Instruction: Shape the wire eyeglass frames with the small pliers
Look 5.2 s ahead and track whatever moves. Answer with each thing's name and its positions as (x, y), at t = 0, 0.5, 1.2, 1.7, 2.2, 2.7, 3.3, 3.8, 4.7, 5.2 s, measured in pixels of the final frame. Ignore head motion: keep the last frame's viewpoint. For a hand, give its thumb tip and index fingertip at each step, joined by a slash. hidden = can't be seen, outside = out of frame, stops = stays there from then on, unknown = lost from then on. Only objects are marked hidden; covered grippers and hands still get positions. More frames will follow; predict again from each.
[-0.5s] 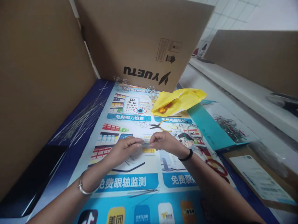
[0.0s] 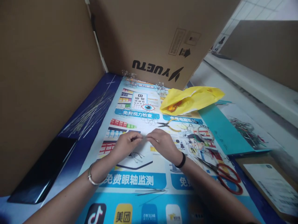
bunch of wire eyeglass frames: (137, 149) (137, 150) (139, 150) (138, 152) (139, 152) (140, 154) (141, 155) (143, 154) (142, 152) (139, 156)
thin bent wire frame: hidden hidden hidden hidden hidden (198, 128) (182, 127) (152, 143) hidden hidden
left hand: (141, 140)/(143, 140) (137, 140)/(142, 141) (143, 140)/(143, 142) (143, 143)/(141, 144) (140, 146)/(140, 147) (141, 148)/(139, 151) (146, 144)/(146, 145) (150, 145)/(150, 147) (148, 142)/(144, 145) (141, 150)/(135, 153)
right hand: (148, 138)/(145, 139) (147, 140)/(143, 140) (145, 139)/(146, 140) (171, 130)/(170, 131) (190, 124)/(188, 125) (202, 124)/(200, 125) (185, 127)/(184, 127) (157, 142)/(155, 143) (148, 141)/(147, 141) (200, 128)/(199, 129)

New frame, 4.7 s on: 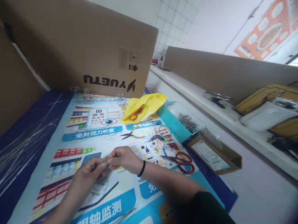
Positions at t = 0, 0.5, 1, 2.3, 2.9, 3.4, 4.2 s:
bunch of wire eyeglass frames: (102, 177) (99, 184) (99, 185) (98, 186) (104, 179) (101, 181) (98, 183)
thin bent wire frame: hidden hidden hidden (151, 130) (114, 162) (111, 163) hidden
left hand: (108, 162)/(105, 167) (100, 176)/(95, 182) (100, 178)/(95, 185) (101, 174)/(99, 179) (103, 171)/(113, 167) (101, 168)/(108, 170) (105, 165)/(104, 167)
right hand: (105, 162)/(108, 161) (158, 129)/(158, 130) (158, 133)/(157, 131) (152, 127)/(153, 127) (118, 162)/(117, 162) (114, 162)/(114, 164) (108, 159)/(111, 159)

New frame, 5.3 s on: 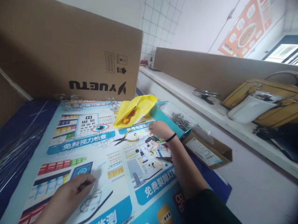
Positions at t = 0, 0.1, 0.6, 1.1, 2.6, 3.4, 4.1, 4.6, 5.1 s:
right hand: (151, 129)/(150, 132) (154, 131)/(152, 132) (151, 131)/(151, 133) (151, 132)/(152, 135) (148, 142)/(148, 143) (148, 141)/(148, 143) (150, 133)/(150, 135) (147, 137)/(146, 138) (144, 133)/(146, 135)

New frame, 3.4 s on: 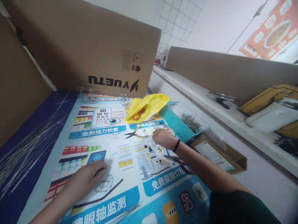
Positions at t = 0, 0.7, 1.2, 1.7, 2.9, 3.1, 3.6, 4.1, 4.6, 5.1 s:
thin bent wire frame: hidden hidden (152, 134) (154, 137) (111, 168) hidden hidden hidden hidden hidden
left hand: (107, 168)/(108, 173) (107, 169)/(108, 173) (107, 168)/(108, 173) (107, 164)/(110, 163) (107, 166)/(110, 167) (108, 164)/(112, 165) (109, 164)/(110, 165) (111, 163)/(109, 168) (111, 167)/(106, 171) (107, 172)/(107, 177)
right hand: (157, 139)/(157, 141) (160, 131)/(159, 133) (156, 135)/(155, 135) (155, 130)/(156, 132) (112, 168)/(112, 169) (114, 164)/(115, 163) (113, 162)/(114, 161) (112, 162)/(114, 162) (119, 161)/(119, 162) (158, 129)/(157, 130)

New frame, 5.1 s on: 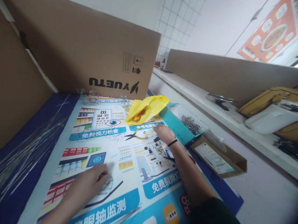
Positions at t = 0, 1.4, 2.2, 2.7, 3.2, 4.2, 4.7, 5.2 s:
bunch of wire eyeglass frames: (105, 185) (103, 184) (106, 181) (105, 184) (106, 184) (104, 185) (104, 183) (110, 178)
thin bent wire frame: (153, 129) (113, 169) hidden hidden hidden hidden hidden hidden
thin bent wire frame: hidden hidden hidden hidden hidden (160, 128) (140, 139) (124, 154)
left hand: (107, 174)/(106, 179) (108, 168)/(112, 168) (111, 167)/(111, 167) (110, 171)/(107, 174) (110, 173)/(107, 177) (108, 170)/(106, 176) (109, 167)/(109, 170) (112, 167)/(117, 162)
right hand: (158, 131)/(157, 132) (115, 170)/(116, 169) (112, 166)/(115, 165) (137, 146)/(136, 147) (157, 129)/(156, 131) (161, 126)/(163, 126) (145, 138)/(143, 138) (130, 153)/(128, 155)

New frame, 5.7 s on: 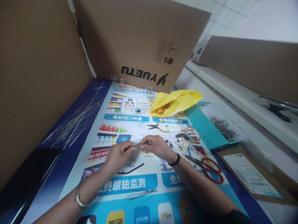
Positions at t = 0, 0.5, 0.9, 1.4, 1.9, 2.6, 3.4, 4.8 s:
thin bent wire frame: hidden hidden hidden hidden (169, 126) (142, 148) (139, 153) hidden
left hand: (134, 147)/(137, 148) (135, 147)/(132, 146) (132, 148)/(130, 147) (131, 155)/(128, 161) (133, 155)/(133, 155) (138, 151)/(137, 152) (140, 150)/(137, 153) unknown
right hand: (140, 147)/(139, 146) (138, 145)/(137, 145) (136, 148)/(136, 147) (178, 128)/(176, 129) (173, 127)/(170, 127) (146, 149)/(144, 151) (141, 149)/(142, 150) (186, 135)/(185, 137)

